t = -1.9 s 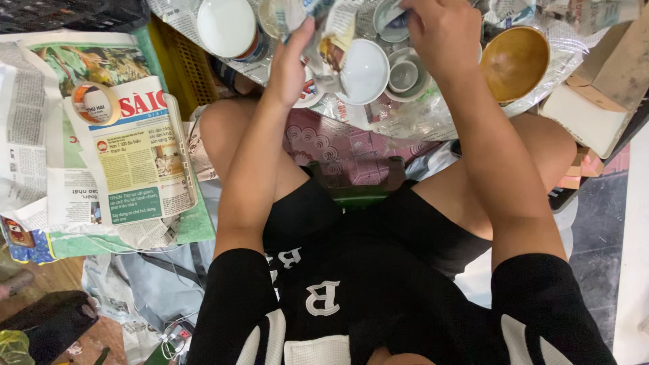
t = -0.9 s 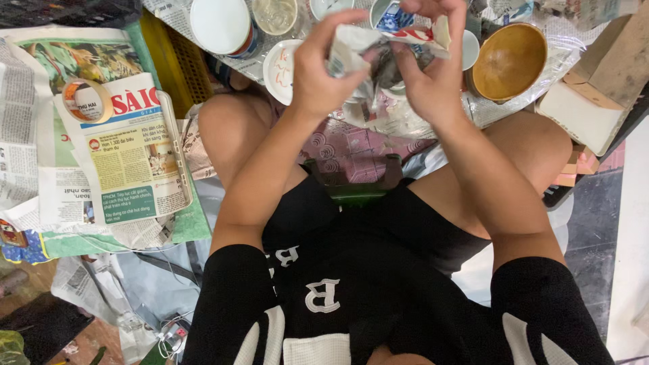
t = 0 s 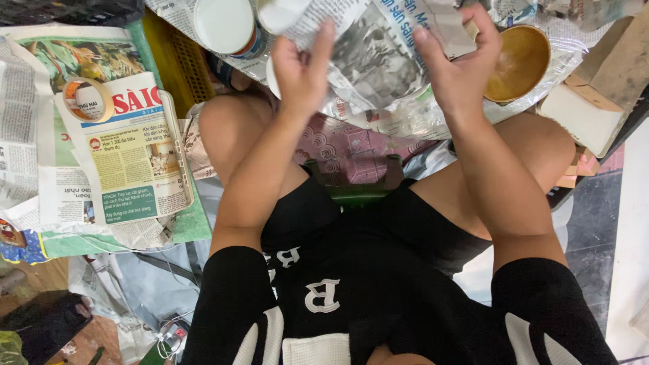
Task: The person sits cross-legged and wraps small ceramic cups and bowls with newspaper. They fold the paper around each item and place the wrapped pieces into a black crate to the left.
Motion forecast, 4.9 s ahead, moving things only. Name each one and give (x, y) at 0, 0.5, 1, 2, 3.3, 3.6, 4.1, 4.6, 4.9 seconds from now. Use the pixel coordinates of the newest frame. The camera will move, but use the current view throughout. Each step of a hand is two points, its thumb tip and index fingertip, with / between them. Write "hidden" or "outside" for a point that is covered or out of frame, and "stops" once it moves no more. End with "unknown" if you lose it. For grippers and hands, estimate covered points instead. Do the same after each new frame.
newspaper sheet with red masthead: (375, 51) (379, 61) (401, 72) (379, 98) (377, 78) (382, 75) (375, 92) (371, 68) (374, 74)
left hand: (331, 27)/(333, 25) (338, 36)/(346, 21) (335, 63)/(347, 38) (368, 111)/(373, 63) (344, 58)/(351, 65) (343, 74)/(357, 78) (364, 84)/(367, 79) (357, 60)/(357, 45) (345, 64)/(364, 71)
right hand: (420, 33)/(443, 28) (408, 48)/(420, 35) (451, 39)/(446, 25) (392, 95)/(406, 40) (424, 53)/(401, 55) (398, 60)/(403, 44) (388, 69)/(384, 56) (392, 61)/(391, 38) (410, 55)/(395, 39)

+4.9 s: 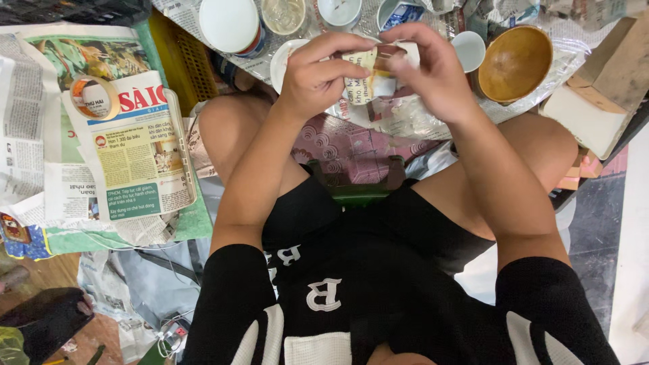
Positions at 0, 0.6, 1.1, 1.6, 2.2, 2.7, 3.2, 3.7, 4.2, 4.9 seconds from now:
newspaper sheet with red masthead: (373, 73) outside hidden hidden hidden hidden hidden hidden hidden hidden
newspaper sheet with blue lettering and photo: hidden outside outside outside outside outside outside (356, 21) (374, 51) (375, 68)
left hand: (345, 64)/(363, 70) outside unknown
right hand: (408, 55)/(394, 40) (385, 70)/(378, 51) (386, 69)/(381, 43) outside (437, 2)/outside outside unknown

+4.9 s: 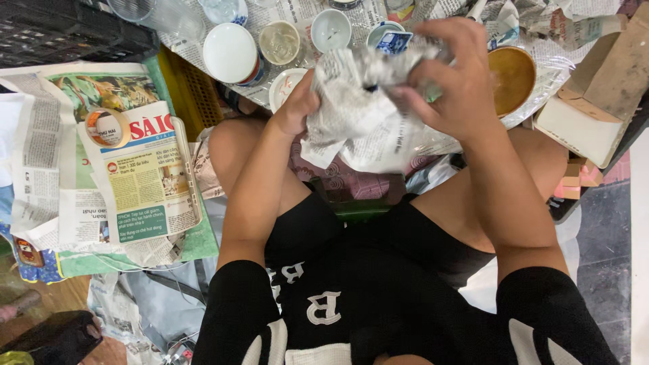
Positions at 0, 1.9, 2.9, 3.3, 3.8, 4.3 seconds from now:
newspaper sheet with blue lettering and photo: (367, 106) (367, 84) (386, 87) (388, 92) (386, 82) (386, 113)
left hand: (316, 97)/(348, 66) (296, 51)/(313, 42) (331, 77)/(324, 50) (301, 80)/(317, 85) (307, 103)/(323, 105) (364, 109)/(359, 103)
right hand: (397, 102)/(420, 87) outside (439, 46)/(435, 37) (444, 58)/(445, 59) (448, 46)/(470, 4) (401, 104)/(420, 44)

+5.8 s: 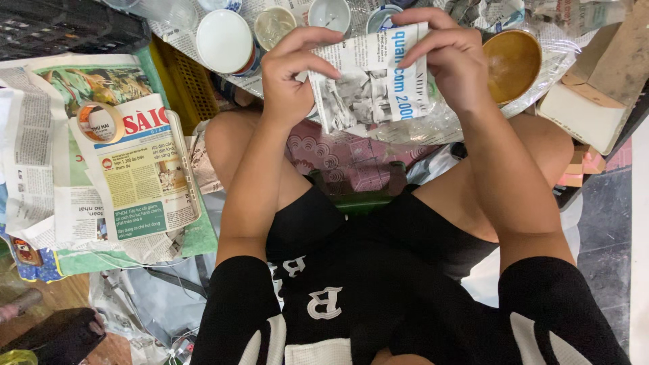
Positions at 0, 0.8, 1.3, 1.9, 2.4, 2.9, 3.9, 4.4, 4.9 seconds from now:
newspaper sheet with blue lettering and photo: (370, 79) (365, 97) (377, 67) (368, 74) (261, 84) hidden hidden hidden hidden
gray-blue teacup with handle: hidden hidden hidden hidden outside outside outside outside (454, 1)
left hand: (332, 69)/(337, 71) (348, 85)/(345, 79) (349, 71)/(353, 56) (332, 83)/(346, 53) (235, 76)/(238, 64) unknown
right hand: (432, 57)/(405, 57) (382, 79)/(389, 69) (386, 66)/(384, 49) (380, 66)/(378, 44) (348, 90)/(331, 72) (347, 142)/(333, 112) unknown

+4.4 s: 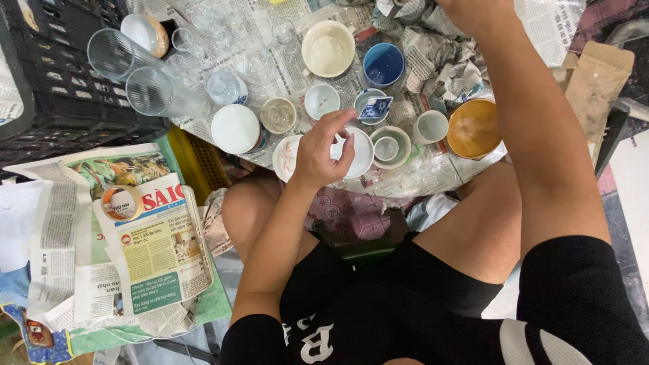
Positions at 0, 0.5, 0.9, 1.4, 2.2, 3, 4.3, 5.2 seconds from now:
newspaper sheet with blue headlines: (419, 65) (388, 78) (368, 87) (303, 87) (343, 112) (338, 140) (372, 166) (368, 167)
gray-blue teacup with handle: (438, 70) (431, 109) (427, 135) (490, 135) (471, 127) (479, 137) stops
left hand: (351, 136)/(351, 111) (368, 152)/(351, 107) (368, 157)/(337, 115) (300, 129)/(279, 98) (316, 118)/(304, 100) (323, 125)/(307, 144) (325, 146)/(326, 140) (205, 150)/(272, 101)

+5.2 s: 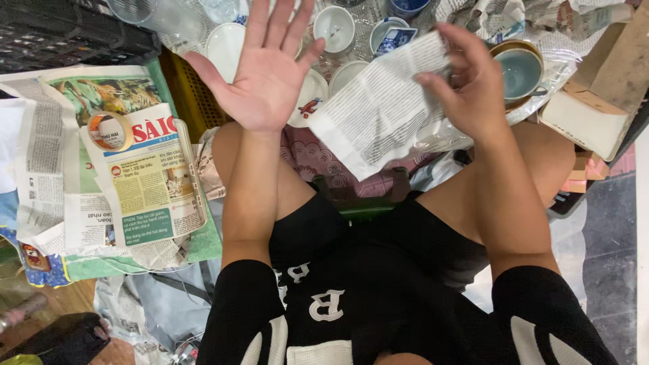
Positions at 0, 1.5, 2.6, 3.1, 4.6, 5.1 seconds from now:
newspaper sheet with blue headlines: (380, 103) (386, 98) (385, 88) (383, 97) outside hidden
left hand: (196, 60)/(274, 1) (327, 79)/(341, 86) (364, 82)/(363, 73) (346, 87)/(366, 87) (183, 41)/(174, 17) unknown
right hand: (419, 77)/(438, 28) (429, 74)/(419, 78) (395, 91)/(425, 36) (409, 80)/(398, 70) (388, 84)/(380, 66) (387, 84)/(380, 70)

